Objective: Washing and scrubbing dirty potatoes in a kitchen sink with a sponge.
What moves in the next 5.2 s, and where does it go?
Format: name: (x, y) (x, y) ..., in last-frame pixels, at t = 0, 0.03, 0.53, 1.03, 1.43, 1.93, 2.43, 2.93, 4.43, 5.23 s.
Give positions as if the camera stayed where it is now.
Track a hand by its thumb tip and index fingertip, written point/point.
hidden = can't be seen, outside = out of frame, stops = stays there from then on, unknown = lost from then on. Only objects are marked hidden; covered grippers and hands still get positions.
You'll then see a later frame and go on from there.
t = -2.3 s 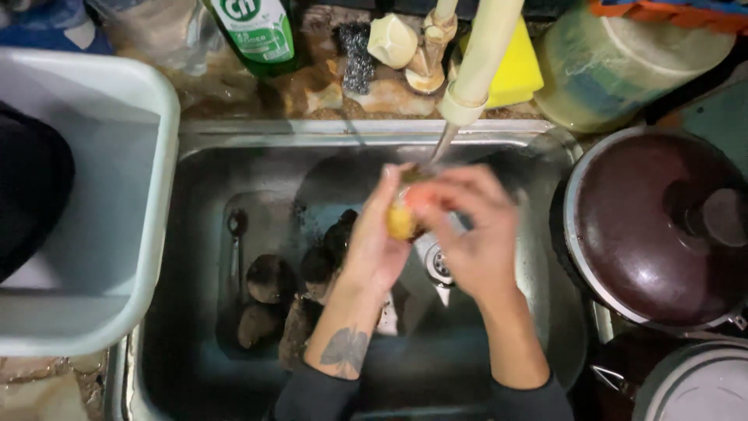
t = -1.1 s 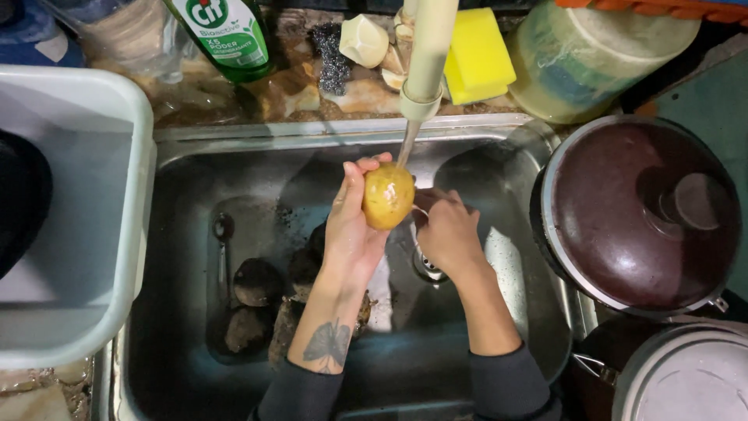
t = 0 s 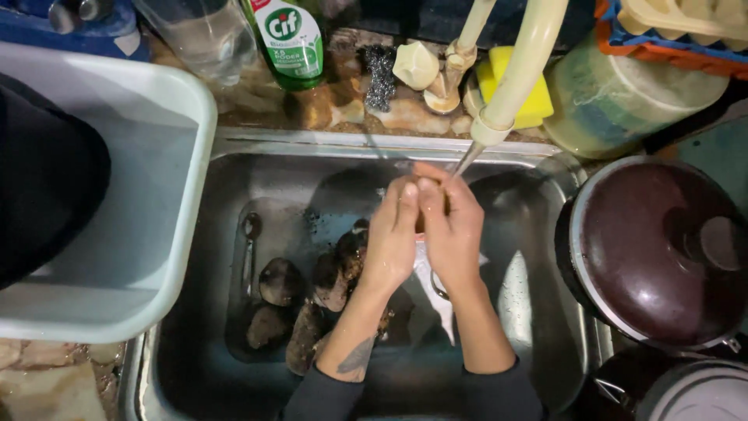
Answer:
clean yellow potato: (423, 212) (423, 212) (426, 200) (424, 201) (425, 201) (431, 203) (433, 196) (439, 187) (425, 208) (425, 200)
left hand: (407, 189)/(420, 188) (414, 192)/(422, 187) (433, 221)/(423, 173) (432, 223)/(423, 171) (433, 224)/(425, 171) (439, 227)/(431, 175) (422, 196)/(430, 176) (417, 197)/(420, 170) (383, 194)/(421, 173) (405, 185)/(419, 170)
right hand: (428, 184)/(420, 173) (434, 183)/(424, 173) (439, 207)/(427, 170) (438, 208)/(426, 170) (436, 204)/(429, 169) (445, 212)/(433, 170) (446, 181)/(436, 170) (473, 174)/(456, 158) (442, 186)/(427, 172) (456, 172)/(431, 158)

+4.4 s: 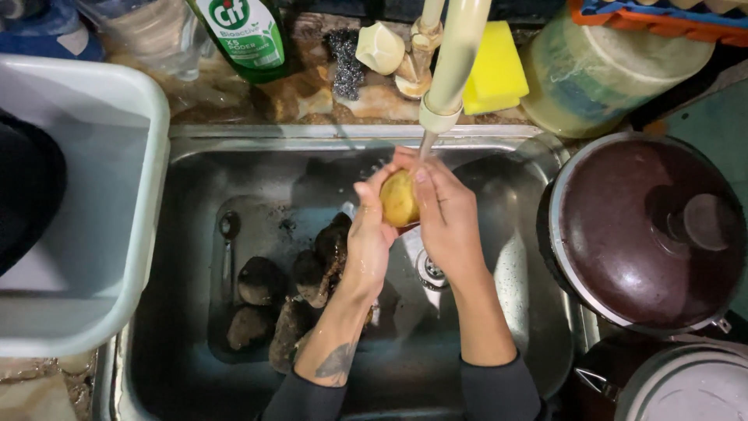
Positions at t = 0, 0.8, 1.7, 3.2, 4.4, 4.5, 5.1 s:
clean yellow potato: (401, 199) (401, 190) (409, 183) (399, 176) (421, 179) (403, 181) (411, 181)
left hand: (355, 185)/(398, 161) (377, 175)/(394, 158) (413, 199)/(403, 152) (389, 182)/(383, 149) (421, 204)/(406, 154) (419, 204)/(400, 156) (383, 177)/(392, 150)
right hand: (417, 175)/(402, 160) (433, 159)/(408, 144) (439, 162)/(418, 150) (421, 202)/(414, 141) (422, 169)/(428, 154) (432, 165)/(423, 155) (448, 159)/(419, 165)

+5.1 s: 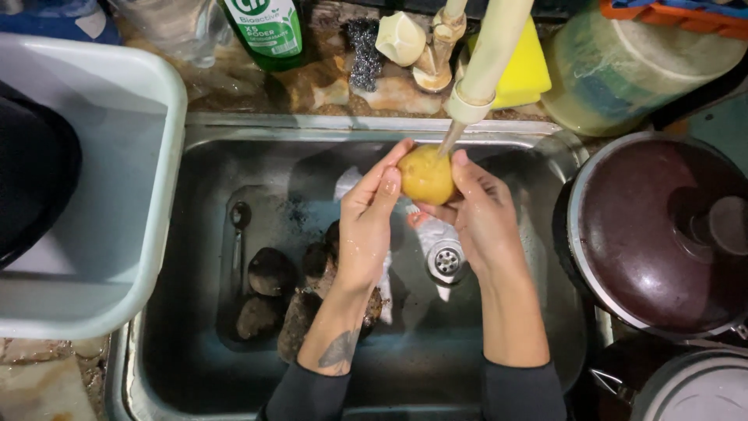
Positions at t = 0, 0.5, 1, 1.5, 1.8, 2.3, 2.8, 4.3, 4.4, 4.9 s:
clean yellow potato: (427, 175) (422, 174) (428, 172) (419, 169) (417, 172) (429, 167) (254, 163) (100, 278) stops
muddy brown potato: (333, 236) (333, 236) (333, 236) (333, 236) (333, 236) (333, 236) (333, 236) (399, 232) (420, 218) (409, 205)
small orange scrub brush: (417, 215) (417, 215) (417, 215) (417, 215) (417, 215) (417, 215) (417, 215) hidden hidden (455, 210)
left hand: (399, 171)/(408, 144) (385, 167)/(400, 151) (394, 169)/(405, 187) (383, 169)/(394, 161) (378, 166)/(391, 162) (392, 166)/(402, 156) (282, 176)/(220, 126) (133, 259)/(64, 251) (254, 235)/(234, 213) (378, 169)/(408, 171)
right hand: (465, 154)/(434, 160) (457, 155)/(436, 143) (468, 150)/(446, 140) (459, 152)/(433, 153) (456, 154)/(437, 160) (474, 151)/(447, 164) (378, 230)/(390, 219) (366, 251)/(383, 202) (386, 223)/(408, 182) (451, 218)/(453, 197)

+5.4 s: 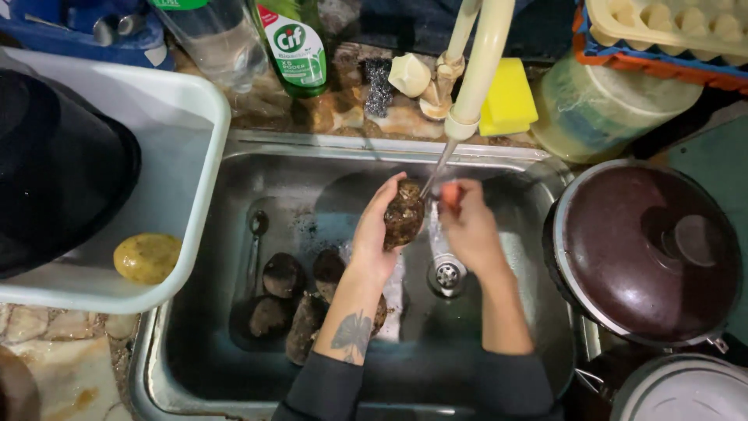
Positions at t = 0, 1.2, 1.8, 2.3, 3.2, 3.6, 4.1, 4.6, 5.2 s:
muddy brown potato: (402, 214) (398, 207) (409, 203) (401, 202) (404, 223) (404, 207) (415, 214) (406, 199) (419, 207)
small orange scrub brush: (450, 195) (401, 205) (433, 181) (397, 207) (402, 203) (424, 205) (419, 197) (434, 183) (425, 189)
left hand: (392, 183)/(403, 175) (385, 185)/(399, 179) (406, 195)/(407, 165) (426, 211)/(409, 171) (428, 216)/(415, 172) (426, 220)/(379, 151) (425, 214)/(407, 149) (420, 225)/(384, 150) (441, 219)/(422, 167)
right hand: (444, 206)/(454, 187) (404, 221)/(407, 194) (442, 195)/(445, 173) (407, 219)/(405, 192) (410, 214)/(411, 193) (431, 216)/(427, 193) (426, 207)/(424, 186) (439, 191)/(442, 175) (428, 198)/(428, 182)

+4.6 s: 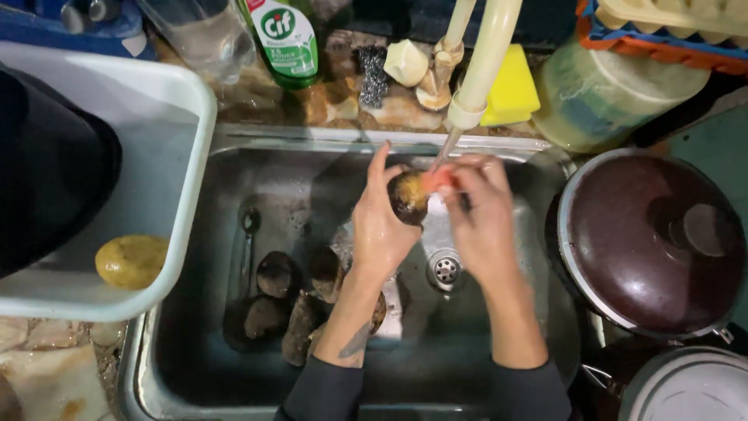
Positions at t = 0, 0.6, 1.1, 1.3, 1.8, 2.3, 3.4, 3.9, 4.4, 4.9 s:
muddy brown potato: (409, 196) (423, 205) (409, 201) (423, 201) (401, 185) (414, 205) (399, 193) (407, 200) (404, 199) (391, 194)
small orange scrub brush: (437, 179) (429, 186) (429, 190) (446, 178) (438, 198) (430, 181) (414, 203) (420, 189) (431, 189) (417, 200)
left hand: (421, 222)/(384, 145) (443, 215)/(423, 162) (393, 182)/(396, 158) (406, 186)/(404, 156) (390, 181)/(376, 146) (401, 186)/(416, 163) (393, 178)/(397, 158) (396, 188)/(389, 170) (370, 180)/(374, 171) (374, 181)/(373, 172)
right hand: (441, 187)/(444, 170) (430, 194)/(430, 177) (437, 201)/(432, 183) (452, 190)/(453, 174) (442, 205)/(437, 185) (435, 192)/(437, 172) (422, 212)/(416, 191) (421, 195)/(423, 176) (436, 197)/(434, 178) (419, 204)/(415, 185)

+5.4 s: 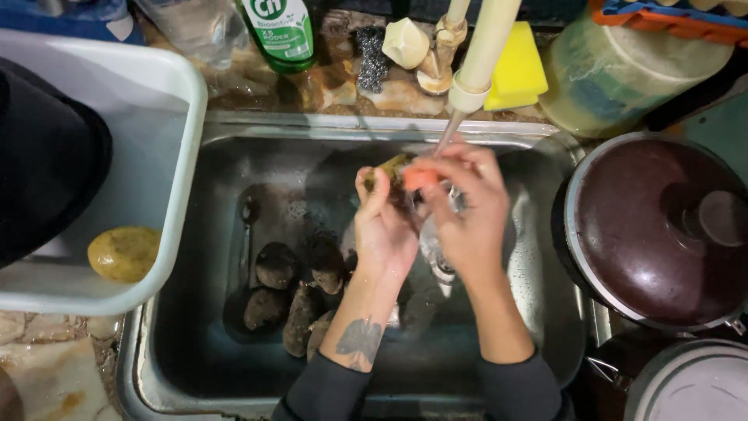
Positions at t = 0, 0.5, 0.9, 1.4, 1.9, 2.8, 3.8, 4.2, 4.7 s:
muddy brown potato: (394, 186) (417, 189) (398, 187) (391, 194) (392, 191) (387, 181) (389, 178) (393, 181) (414, 200)
small orange scrub brush: (420, 178) (449, 165) (425, 193) (405, 203) (431, 183) (416, 247) (416, 247) (409, 260) (445, 155)
left hand: (370, 176)/(367, 170) (394, 177)/(397, 150) (369, 175)/(386, 155) (367, 174)/(390, 165) (358, 179)/(385, 168) (357, 175)/(371, 156) (354, 174)/(371, 150) (358, 165)/(372, 150) (384, 169)/(402, 161)
right hand: (428, 188)/(424, 164) (458, 175)/(462, 158) (426, 203)/(420, 180) (413, 211)/(404, 191) (434, 193)/(431, 168) (426, 193)/(422, 184) (398, 207)/(412, 193) (420, 265)/(415, 245) (441, 172)/(447, 151)

